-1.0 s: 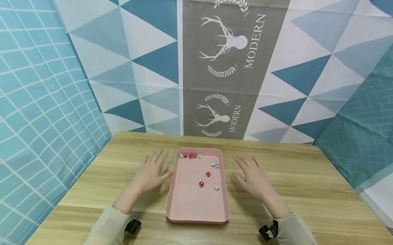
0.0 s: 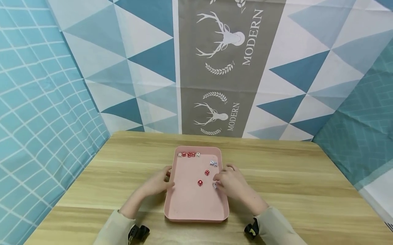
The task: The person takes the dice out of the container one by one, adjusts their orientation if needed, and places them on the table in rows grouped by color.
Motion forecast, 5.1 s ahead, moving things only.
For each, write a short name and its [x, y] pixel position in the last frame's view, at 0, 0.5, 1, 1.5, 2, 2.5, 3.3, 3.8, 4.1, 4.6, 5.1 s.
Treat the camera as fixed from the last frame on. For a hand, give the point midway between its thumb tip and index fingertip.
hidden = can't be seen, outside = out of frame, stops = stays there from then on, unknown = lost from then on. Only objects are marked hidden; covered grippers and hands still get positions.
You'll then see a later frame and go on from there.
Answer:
white die: [216, 186] [216, 185] [216, 184] [216, 179] [219, 169] [226, 162] [229, 160] [228, 160] [228, 161] [233, 160] [234, 160]
right hand: [212, 186] [212, 187] [211, 188] [210, 182] [215, 171] [221, 163] [225, 161] [225, 163] [225, 163] [229, 162] [231, 162]

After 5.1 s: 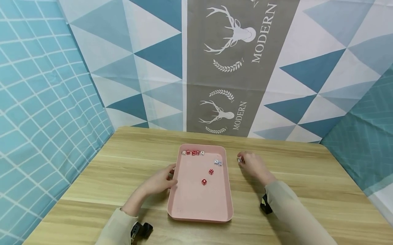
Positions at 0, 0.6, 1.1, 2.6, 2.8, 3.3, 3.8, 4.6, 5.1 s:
white die: [220, 163] [220, 163] [220, 163] hidden hidden [219, 161] [224, 159] [238, 160] [240, 164]
right hand: [236, 161] [232, 160] [223, 160] [216, 168] [215, 167] [216, 163] [222, 160] [236, 161] [238, 164]

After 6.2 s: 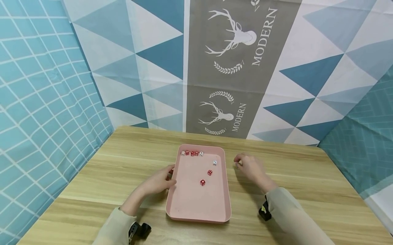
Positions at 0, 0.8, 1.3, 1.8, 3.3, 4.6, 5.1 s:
white die: [215, 163] [215, 163] [215, 163] [216, 164] [223, 161] [241, 169] [241, 172]
right hand: [232, 164] [215, 161] [212, 163] [212, 166] [219, 161] [237, 171] [237, 174]

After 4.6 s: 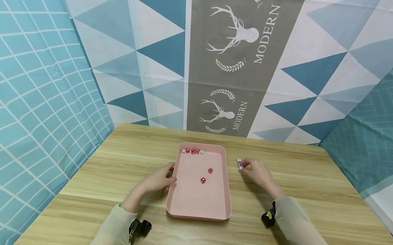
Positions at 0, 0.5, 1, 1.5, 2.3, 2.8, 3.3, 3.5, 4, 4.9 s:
white die: [202, 152] [202, 152] [202, 152] [202, 152] [202, 152] [204, 156] [206, 160] [205, 161] [209, 161] [225, 159]
right hand: [238, 169] [238, 172] [236, 165] [219, 152] [201, 155] [200, 157] [201, 162] [202, 164] [206, 162] [222, 161]

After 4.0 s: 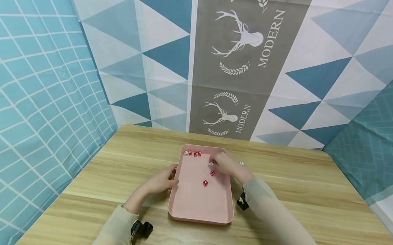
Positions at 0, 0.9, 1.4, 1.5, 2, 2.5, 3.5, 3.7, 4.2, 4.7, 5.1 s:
white die: [211, 163] [228, 162] [236, 167] [238, 167] [244, 174] [246, 177] [245, 181] stops
right hand: [208, 164] [225, 164] [232, 168] [234, 169] [239, 175] [241, 180] [238, 172] [230, 168] [211, 175] [202, 183] [201, 185]

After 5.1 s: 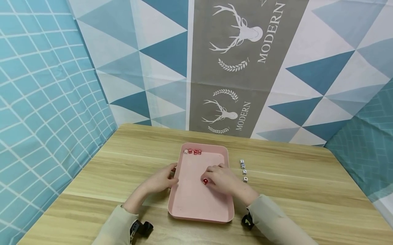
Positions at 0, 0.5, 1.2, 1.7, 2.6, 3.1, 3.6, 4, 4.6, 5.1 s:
red die: [205, 181] [207, 181] [217, 171] [226, 165] [242, 158] [249, 158] [252, 161] [251, 162] hidden hidden
right hand: [201, 184] [203, 185] [212, 175] [221, 168] [239, 161] [247, 161] [249, 164] [249, 164] [243, 160] [227, 161]

